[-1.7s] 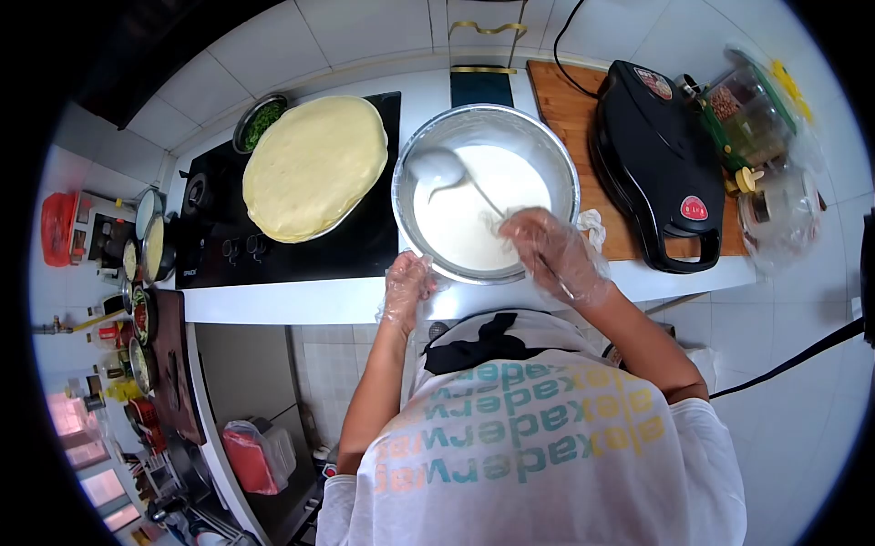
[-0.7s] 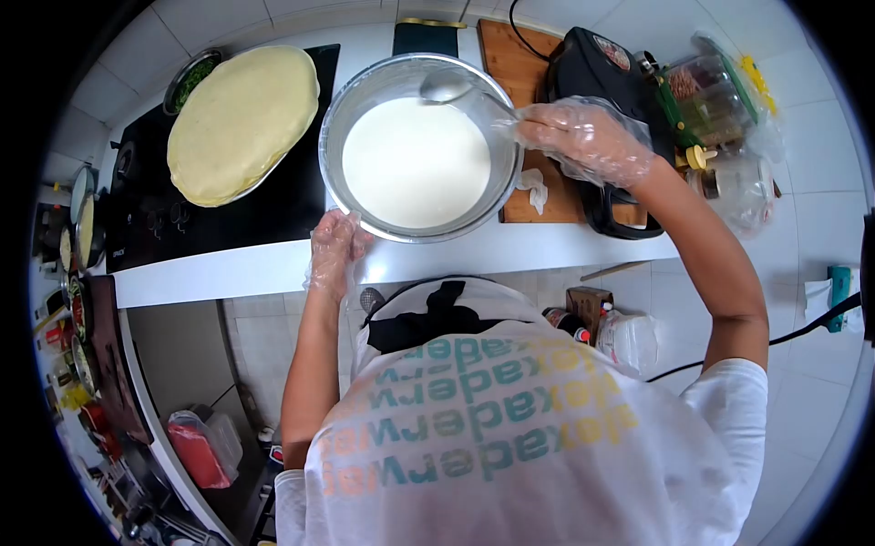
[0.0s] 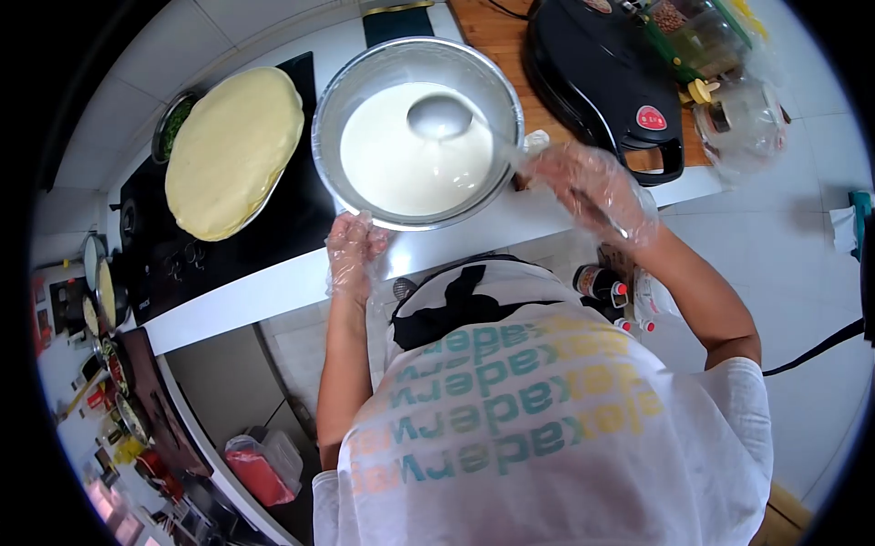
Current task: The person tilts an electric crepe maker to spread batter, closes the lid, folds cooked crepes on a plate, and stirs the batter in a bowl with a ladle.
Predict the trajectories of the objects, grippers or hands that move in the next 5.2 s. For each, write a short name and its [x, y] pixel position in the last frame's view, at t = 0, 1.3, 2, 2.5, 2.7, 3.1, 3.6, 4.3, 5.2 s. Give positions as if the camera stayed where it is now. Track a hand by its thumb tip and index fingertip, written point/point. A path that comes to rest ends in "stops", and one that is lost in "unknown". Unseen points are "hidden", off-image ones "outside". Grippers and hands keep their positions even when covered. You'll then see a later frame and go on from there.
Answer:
metal ladle: [492, 134] [467, 171] stops
single thin crepe: [234, 152] [234, 152] [238, 155] [241, 150] [256, 136] [237, 153] [226, 153] [228, 38] [234, 156]
left hand: [367, 212]/[362, 220] [234, 248]/[237, 248] [183, 187]/[174, 188] [169, 157]/[171, 158] [159, 137]/[175, 126] [175, 183]/[177, 184] [175, 151]/[186, 147] [143, 75]/[152, 71] [175, 186]/[173, 178]
right hand: [557, 186]/[533, 168] [516, 238]/[507, 242] [280, 190]/[288, 185] [269, 171]/[276, 172] [270, 175]/[277, 175] [264, 179]/[274, 171] [198, 235]/[187, 189] [207, 34]/[203, 16] [242, 221]/[228, 202]

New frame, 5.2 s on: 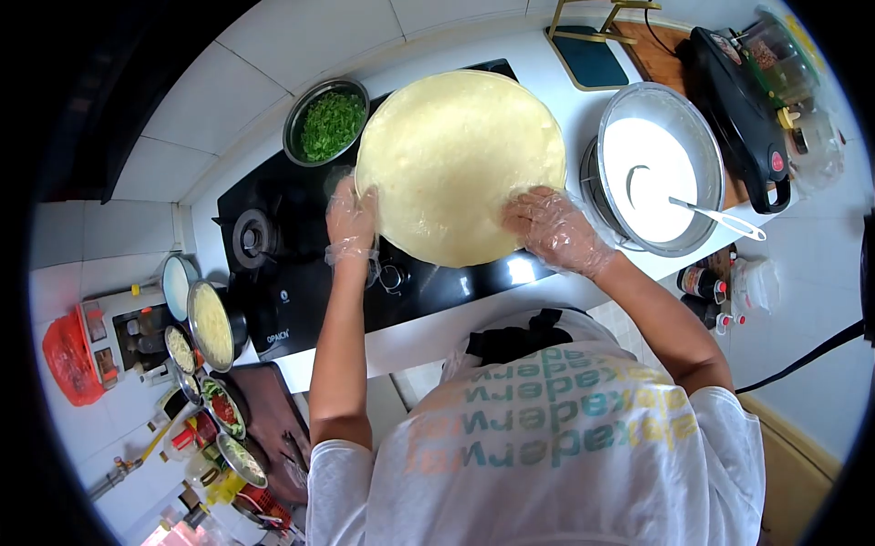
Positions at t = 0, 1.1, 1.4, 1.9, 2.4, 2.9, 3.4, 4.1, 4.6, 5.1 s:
stack of crepes: [461, 169] [466, 170] [466, 169] [459, 164] [461, 161] [467, 169] [460, 170] [436, 171] stops
left hand: [374, 194]/[361, 184] [381, 188]/[378, 185] [386, 185]/[379, 184] [386, 189]/[362, 176] [387, 173]/[370, 167] [374, 190]/[352, 168] [374, 204]/[364, 193] [389, 198]/[382, 193] [364, 182]/[353, 176] [361, 170]/[356, 171]
right hand: [524, 244]/[506, 222] [561, 207]/[561, 194] [560, 202]/[556, 194] [538, 202]/[544, 170] [530, 194]/[545, 157] [551, 209]/[563, 174] [498, 248]/[489, 218] [389, 161]/[394, 167] [397, 168]/[401, 172] [404, 164]/[405, 166]

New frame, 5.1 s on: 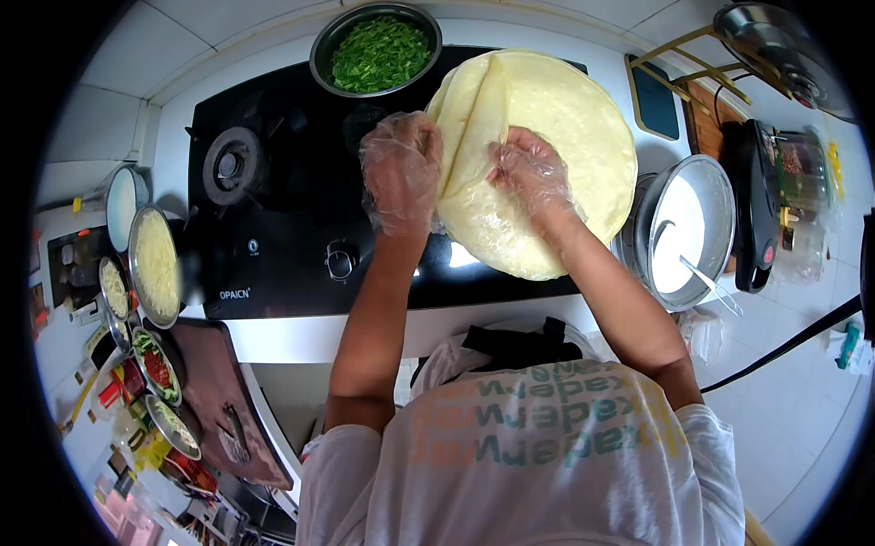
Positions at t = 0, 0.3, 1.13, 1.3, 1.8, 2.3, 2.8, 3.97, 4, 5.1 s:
left hand: [433, 128]/[427, 127] [476, 150]/[474, 144] [428, 141]/[420, 136] [428, 142]/[421, 133] [456, 146]/[449, 136] [460, 154]/[450, 141] [433, 154]/[424, 147] [499, 184]/[505, 166] [495, 185]/[501, 166] [433, 132]/[421, 129]
right hand: [493, 144]/[489, 145] [506, 134]/[499, 139] [511, 127]/[513, 133] [514, 129]/[509, 136] [514, 128]/[510, 135] [512, 136]/[516, 134] [512, 135]/[516, 138] [503, 139]/[514, 137] stops

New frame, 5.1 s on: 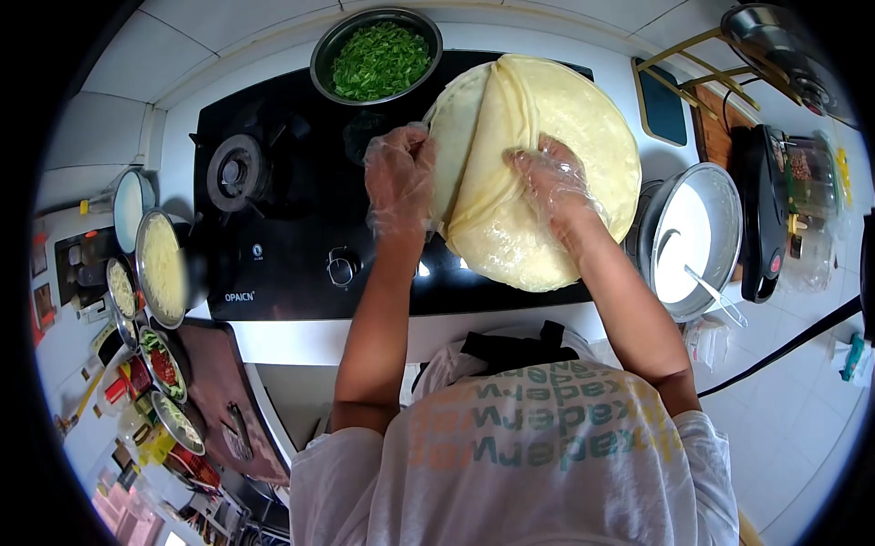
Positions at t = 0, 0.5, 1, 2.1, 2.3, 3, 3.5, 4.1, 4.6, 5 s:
left hand: [430, 143]/[419, 139] [477, 150]/[469, 145] [501, 179]/[494, 165] [452, 159]/[434, 122] [499, 213]/[499, 179] [677, 344]/[661, 353] [711, 345]/[698, 359] [724, 405]/[720, 377] [606, 417]/[596, 399] [643, 362]/[633, 326]
right hand: [503, 154]/[513, 146] [512, 152]/[513, 145] [508, 142]/[533, 137] [537, 283]/[538, 235] [572, 292]/[575, 263] [794, 364]/[782, 359] [781, 399]/[775, 398] [757, 392]/[742, 378] [759, 355]/[759, 343] [738, 298]/[729, 296]

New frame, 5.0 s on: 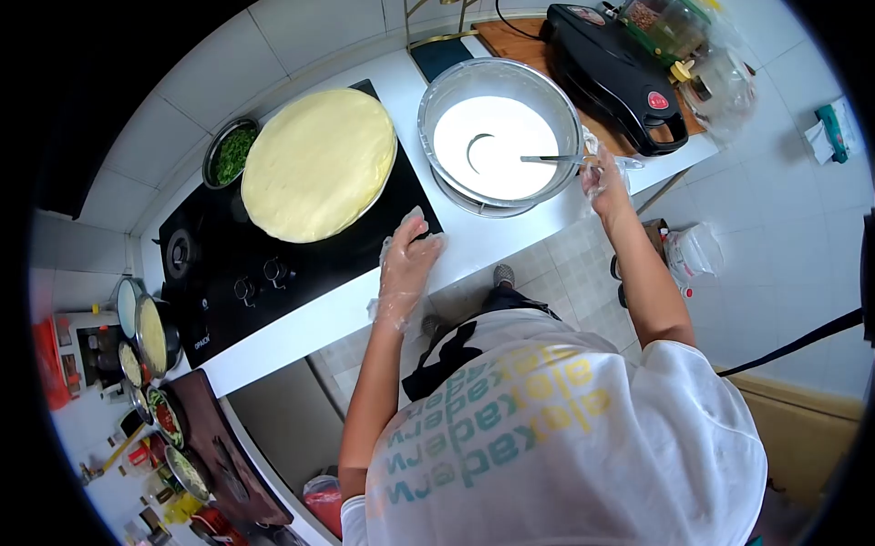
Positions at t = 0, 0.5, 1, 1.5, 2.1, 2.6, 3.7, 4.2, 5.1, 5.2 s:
metal ladle: [544, 158] [534, 153] [584, 140] [551, 112] [592, 154] [546, 114] [544, 110] [584, 147] [540, 146] [563, 151]
left hand: [439, 239]/[421, 217] [478, 185]/[454, 171] [508, 192]/[473, 184] [509, 194]/[475, 183] [508, 193]/[478, 180] [514, 191]/[476, 180] stops
right hand: [600, 144]/[594, 152] [574, 139]/[566, 143] [623, 141]/[617, 134] [592, 118]/[583, 109] [635, 159]/[628, 151] [587, 124]/[581, 117] [584, 114]/[571, 110] [625, 147]/[617, 145] [588, 140]/[578, 138] [612, 147]/[600, 146]

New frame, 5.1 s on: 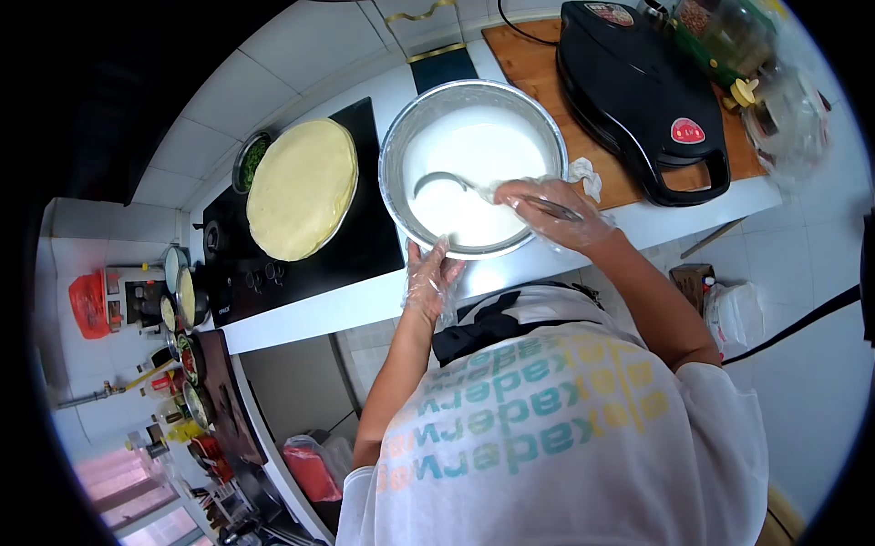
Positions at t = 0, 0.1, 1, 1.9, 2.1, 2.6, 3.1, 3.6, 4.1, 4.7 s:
metal ladle: [487, 194] [511, 202] [475, 184] [489, 164] [497, 203] [543, 156] [510, 205] [530, 143] [502, 208] [489, 137]
right hand: [515, 200]/[503, 197] [543, 213]/[530, 209] [511, 190]/[499, 188] [519, 177]/[504, 170] [531, 217]/[519, 212] [571, 171]/[558, 161] [547, 212]/[532, 208] [562, 158]/[548, 150] [527, 228]/[513, 216] [496, 140]/[492, 134]

